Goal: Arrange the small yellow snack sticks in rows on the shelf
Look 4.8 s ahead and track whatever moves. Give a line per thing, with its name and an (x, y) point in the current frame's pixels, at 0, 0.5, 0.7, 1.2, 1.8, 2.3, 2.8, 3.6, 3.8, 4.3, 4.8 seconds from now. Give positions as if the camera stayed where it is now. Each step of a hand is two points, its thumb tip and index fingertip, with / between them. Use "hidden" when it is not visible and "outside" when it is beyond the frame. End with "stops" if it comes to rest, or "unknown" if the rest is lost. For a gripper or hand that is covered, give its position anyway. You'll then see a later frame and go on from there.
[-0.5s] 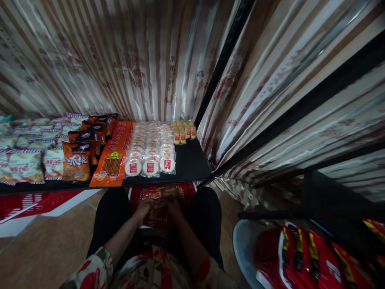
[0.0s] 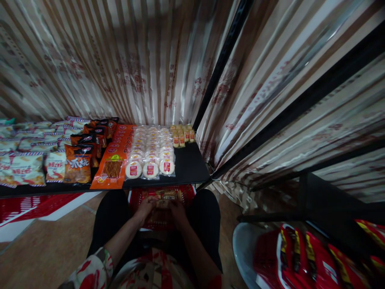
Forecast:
small yellow snack packet with red label: (162, 204) (168, 203) (172, 202) (178, 198) (181, 195) (181, 192) stops
left hand: (158, 203)/(157, 201) (164, 201)/(165, 198) (168, 199)/(169, 197) (173, 198)/(171, 186) (176, 200)/(176, 191) (178, 199)/(176, 189) (175, 198)/(177, 189) (175, 201)/(180, 193) (176, 202)/(180, 195) (178, 206)/(181, 196) (178, 200)/(178, 196)

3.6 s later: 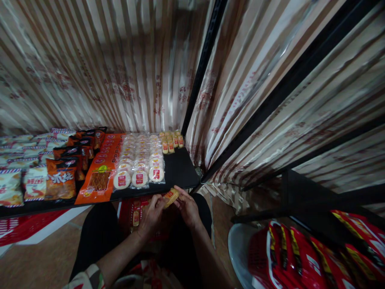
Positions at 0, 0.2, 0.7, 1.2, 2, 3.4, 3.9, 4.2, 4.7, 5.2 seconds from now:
small yellow snack packet with red label: (171, 197) (171, 197) (171, 196) (170, 197) (172, 196) (177, 180) (178, 172) (179, 167) (180, 160) (181, 154)
left hand: (164, 208)/(169, 200) (165, 209)/(169, 201) (167, 214)/(169, 202) (166, 208)/(167, 204) (158, 203)/(170, 197) (171, 177)/(178, 173) (174, 170)/(181, 166) (176, 168)/(182, 162) (180, 162)/(181, 160) (181, 157)/(181, 155)
right hand: (178, 196)/(176, 188) (179, 196)/(176, 188) (181, 194)/(176, 189) (177, 193)/(177, 192) (179, 196)/(178, 190) (176, 181)/(177, 175) (179, 174)/(179, 168) (180, 170)/(180, 165) (183, 163)/(183, 158) (183, 157)/(184, 153)

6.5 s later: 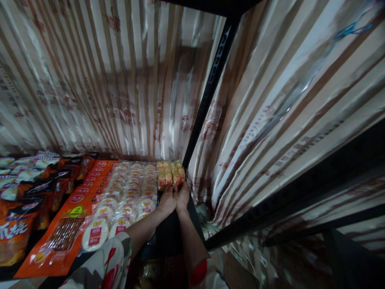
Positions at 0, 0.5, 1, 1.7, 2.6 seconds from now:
left hand: (174, 193)/(174, 187) (174, 193)/(177, 188) (174, 193)/(175, 186) (174, 194)/(178, 190) (175, 216)/(178, 212)
right hand: (177, 185)/(180, 182) (178, 190)/(178, 182) (177, 185)/(177, 182) (176, 192)/(175, 182) (177, 214)/(172, 203)

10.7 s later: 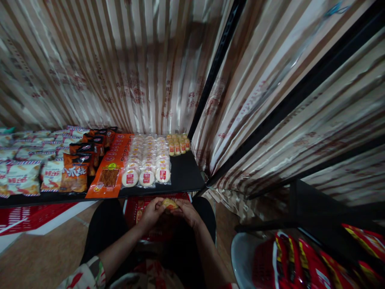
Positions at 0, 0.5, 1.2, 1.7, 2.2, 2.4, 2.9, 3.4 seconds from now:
small yellow snack packet with red label: (170, 205) (172, 204) (175, 200) (178, 195) (182, 189) (183, 187) (185, 179) (185, 174)
left hand: (165, 206)/(165, 203) (166, 203)/(164, 204) (172, 207)/(169, 209) (179, 206)/(177, 207) (175, 202)/(177, 195) (175, 198)/(178, 190) (182, 188)/(184, 182) (183, 180)/(184, 177)
right hand: (174, 198)/(174, 203) (177, 197)/(175, 202) (181, 191)/(180, 196) (180, 192)/(179, 192) (184, 188)/(182, 185) (185, 185)/(183, 182) (185, 178)/(186, 175) (188, 177)/(189, 176)

